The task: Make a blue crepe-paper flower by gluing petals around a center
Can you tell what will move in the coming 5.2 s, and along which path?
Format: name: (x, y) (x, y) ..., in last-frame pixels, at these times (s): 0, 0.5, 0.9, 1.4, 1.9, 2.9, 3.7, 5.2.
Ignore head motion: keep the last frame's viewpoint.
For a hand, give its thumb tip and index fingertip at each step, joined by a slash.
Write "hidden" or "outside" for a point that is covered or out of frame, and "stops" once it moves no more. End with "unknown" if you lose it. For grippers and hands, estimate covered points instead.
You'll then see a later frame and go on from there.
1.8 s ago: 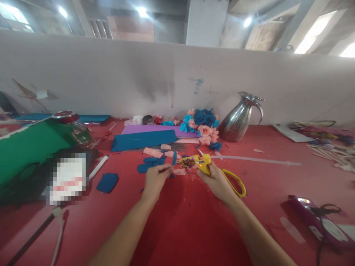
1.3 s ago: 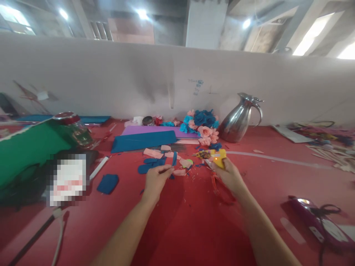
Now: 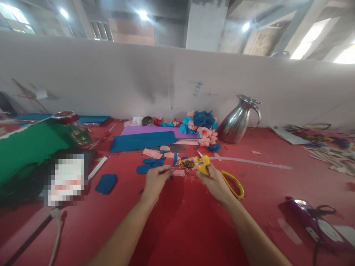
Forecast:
yellow hot glue gun: (201, 164) (202, 164) (222, 158) (243, 167) stops
blue and pink flower center on a stem: (175, 160) (175, 160) (174, 160) (182, 163) (182, 164) (182, 165) (179, 162) (180, 165)
left hand: (174, 169)/(174, 168) (174, 169)/(174, 168) (174, 169)/(174, 167) (181, 172)/(182, 173) (182, 173)/(183, 171) (184, 169)/(184, 164) (183, 170)/(184, 164) (184, 168)/(185, 170)
right hand: (198, 170)/(198, 170) (198, 170)/(200, 172) (216, 163)/(219, 166) (216, 161)/(214, 160) (182, 169)/(177, 170) (183, 172)/(180, 171) (181, 171)/(176, 174) (182, 173)/(178, 174)

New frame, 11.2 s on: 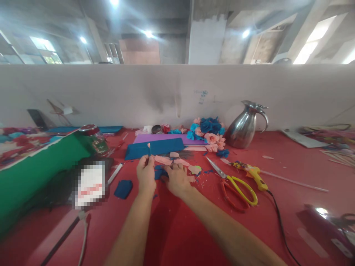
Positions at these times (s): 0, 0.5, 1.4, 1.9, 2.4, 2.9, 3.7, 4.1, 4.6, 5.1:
blue and pink flower center on a stem: (149, 151) (152, 151) (159, 152) (172, 157) (184, 166) (190, 169) (161, 161) (175, 163) (179, 164) (170, 163)
blue crepe-paper petal: (161, 171) (175, 169) (173, 167) (183, 170) (194, 171) (197, 173) (190, 173) (189, 172) (191, 173) (195, 169)
left hand: (154, 156)/(152, 162) (156, 156)/(155, 163) (163, 158)/(163, 162) (178, 161)/(176, 165) (194, 172)/(192, 172) (197, 175)/(196, 173) (166, 165)/(165, 162) (185, 170)/(182, 162) (189, 171)/(188, 168) (179, 170)/(179, 168)
right hand: (166, 176)/(164, 169) (184, 167)/(180, 164) (178, 165)/(175, 166) (191, 167)/(191, 169) (200, 167)/(197, 167) (197, 172)/(194, 171) (199, 173)/(200, 166) (195, 170)/(193, 168) (195, 172)/(194, 171) (200, 169)/(200, 167)

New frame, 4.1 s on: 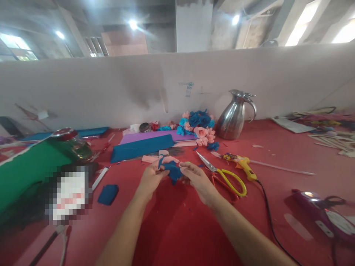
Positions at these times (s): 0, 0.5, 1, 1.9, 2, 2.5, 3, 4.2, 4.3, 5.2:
left hand: (170, 170)/(168, 161) (175, 171)/(175, 167) (166, 171)/(166, 168) (175, 170)/(175, 168) (175, 171)/(175, 170) (174, 170)/(173, 170) (174, 168)/(173, 170) (172, 167)/(170, 168) (173, 167)/(172, 169) (175, 167)/(175, 169)
right hand: (180, 169)/(179, 166) (181, 171)/(180, 170) (186, 167)/(186, 165) (180, 173)/(180, 167) (180, 174)/(179, 169) (179, 173)/(180, 174) stops

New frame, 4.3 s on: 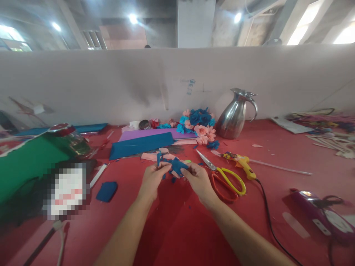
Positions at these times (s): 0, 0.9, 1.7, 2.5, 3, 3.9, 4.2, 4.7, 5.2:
yellow hot glue gun: (243, 163) (243, 163) (242, 162) (233, 164) (209, 188) (207, 188) (210, 187) (229, 173) (244, 162)
blue and pink flower center on a stem: (159, 159) (162, 160) (169, 172) (170, 175) (171, 176) (173, 177) (174, 177) (171, 175) (171, 169)
blue crepe-paper petal: (177, 167) (178, 167) (180, 183) (179, 188) (179, 187) (180, 187) (180, 187) (180, 183) (174, 171)
left hand: (173, 165)/(172, 167) (176, 165)/(175, 167) (180, 179)/(176, 178) (176, 181)/(174, 182) (176, 182)/(174, 182) (176, 187)/(174, 184) (176, 187)/(174, 184) (177, 183)/(177, 179) (174, 177)/(175, 175)
right hand: (181, 169)/(181, 171) (180, 170)/(181, 172) (244, 169)/(248, 166) (235, 167)/(228, 168) (203, 198)/(204, 199) (202, 197)/(207, 202) (204, 197)/(206, 200) unknown

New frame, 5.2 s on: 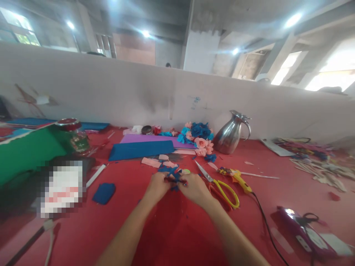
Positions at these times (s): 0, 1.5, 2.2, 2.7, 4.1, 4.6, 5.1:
blue and pink flower center on a stem: (172, 175) (187, 169) stops
blue crepe-paper petal: (175, 177) (189, 173) (188, 173) (188, 172) (185, 171) stops
left hand: (174, 184)/(175, 181) (185, 177)/(184, 183) (185, 177)/(184, 180) (185, 177)/(186, 179) (184, 178)/(184, 178) stops
right hand: (178, 183)/(179, 187) (194, 166)/(191, 175) (193, 167)/(193, 178) (191, 172)/(190, 176) (187, 176)/(184, 176) (189, 175)/(187, 175) (188, 174)/(187, 175)

